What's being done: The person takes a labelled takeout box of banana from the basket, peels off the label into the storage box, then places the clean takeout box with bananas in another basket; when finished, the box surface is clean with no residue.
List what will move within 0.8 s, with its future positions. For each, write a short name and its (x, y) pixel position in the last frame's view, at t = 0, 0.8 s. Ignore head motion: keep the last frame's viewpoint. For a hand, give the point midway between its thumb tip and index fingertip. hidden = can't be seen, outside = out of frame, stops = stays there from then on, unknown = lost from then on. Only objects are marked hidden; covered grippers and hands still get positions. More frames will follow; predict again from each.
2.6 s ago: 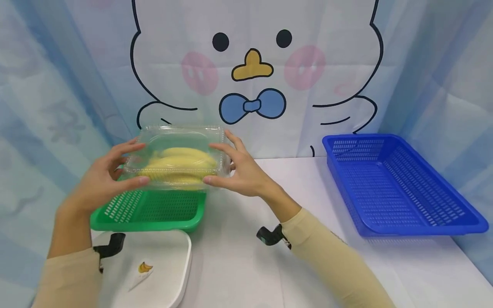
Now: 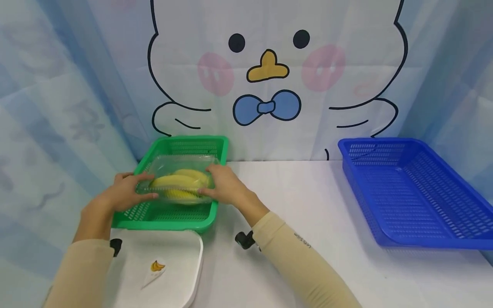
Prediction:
left hand: (160, 185) (172, 178)
right hand: (205, 179) (228, 183)

